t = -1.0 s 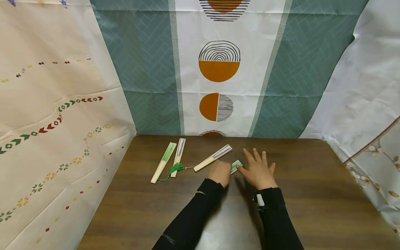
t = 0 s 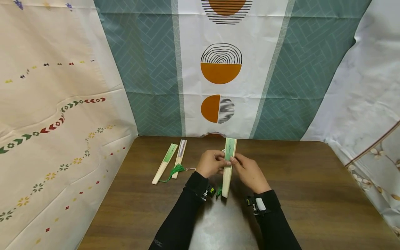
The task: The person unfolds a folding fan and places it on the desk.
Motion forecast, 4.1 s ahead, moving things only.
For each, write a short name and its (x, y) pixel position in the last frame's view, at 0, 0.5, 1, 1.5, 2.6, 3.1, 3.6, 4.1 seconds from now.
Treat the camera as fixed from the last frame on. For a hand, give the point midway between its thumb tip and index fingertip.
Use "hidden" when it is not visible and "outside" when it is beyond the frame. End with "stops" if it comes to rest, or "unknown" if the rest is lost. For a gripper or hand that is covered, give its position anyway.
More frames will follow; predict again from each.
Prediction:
green folding fan with tassel: (228, 167) (229, 166) (229, 164) (230, 159) (231, 145) (231, 138) (231, 132) (234, 130)
left hand: (229, 161) (227, 164) (225, 162) (224, 157) (209, 149) (205, 146) (202, 142) (203, 143)
right hand: (228, 157) (229, 162) (231, 162) (235, 159) (246, 151) (250, 150) (254, 147) (260, 149)

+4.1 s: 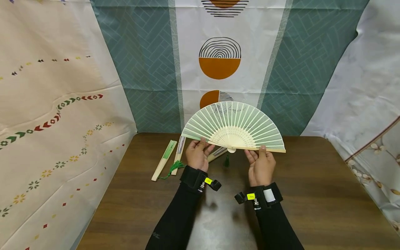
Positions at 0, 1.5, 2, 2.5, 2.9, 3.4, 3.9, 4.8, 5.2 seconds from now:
green folding fan with tassel: (233, 127) hidden (307, 158) stops
white floral folding fan: (214, 155) (214, 155) (214, 155) (214, 155) (214, 155) (214, 160) (215, 167) (218, 162) (225, 156)

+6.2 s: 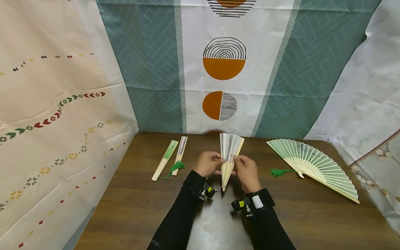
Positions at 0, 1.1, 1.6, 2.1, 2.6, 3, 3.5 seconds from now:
white floral folding fan: (228, 159) (229, 150) (230, 144) (230, 141) (230, 136) (229, 132) (232, 132)
left hand: (224, 161) (216, 153) (212, 150) (210, 148) (207, 147) stops
right hand: (231, 157) (241, 155) (246, 154) (248, 153) (252, 153) (255, 153) (258, 154)

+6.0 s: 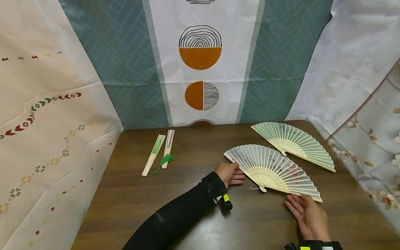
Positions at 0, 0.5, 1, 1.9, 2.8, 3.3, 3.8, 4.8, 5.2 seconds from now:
white floral folding fan: (168, 149) (168, 149) (168, 149) (178, 147) (188, 152) (202, 155) (203, 155) (206, 149) (206, 147)
left hand: (239, 167) (231, 167) (184, 143) (175, 154) (187, 150) (202, 152) (204, 154) (201, 151) (200, 150)
right hand: (300, 191) (294, 199) (222, 165) (201, 157) (203, 153) (203, 147) (204, 152) (211, 149) (214, 147)

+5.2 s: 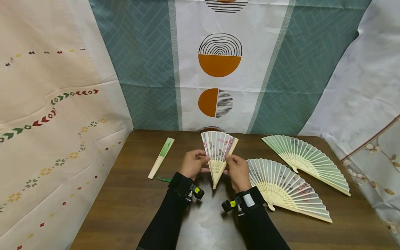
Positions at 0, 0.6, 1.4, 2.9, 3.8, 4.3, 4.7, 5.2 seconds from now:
white floral folding fan: (217, 156) (217, 154) (217, 148) (216, 135) (213, 139) (208, 176) (210, 189) (210, 195)
left hand: (209, 157) (206, 156) (201, 151) (190, 147) (185, 149) (178, 180) (178, 190) (174, 191)
right hand: (223, 156) (225, 155) (230, 153) (239, 151) (241, 160) (241, 192) (244, 209) (249, 217)

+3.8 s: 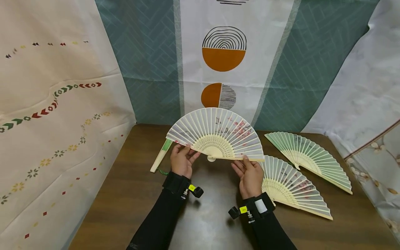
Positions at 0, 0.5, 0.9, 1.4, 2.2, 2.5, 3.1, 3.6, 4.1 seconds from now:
white floral folding fan: (215, 135) (209, 171) (211, 184) (211, 190) stops
green folding fan with tassel: (163, 152) (163, 152) (163, 152) (163, 152) (163, 152) (163, 152) (169, 143) (170, 152) (185, 146)
left hand: (187, 144) (179, 174) (179, 184) (175, 185) (172, 162) (177, 146) (170, 150) (165, 154) (184, 139)
right hand: (243, 156) (242, 188) (244, 205) (249, 212) (247, 179) (224, 155) (204, 152) (204, 152) (209, 146)

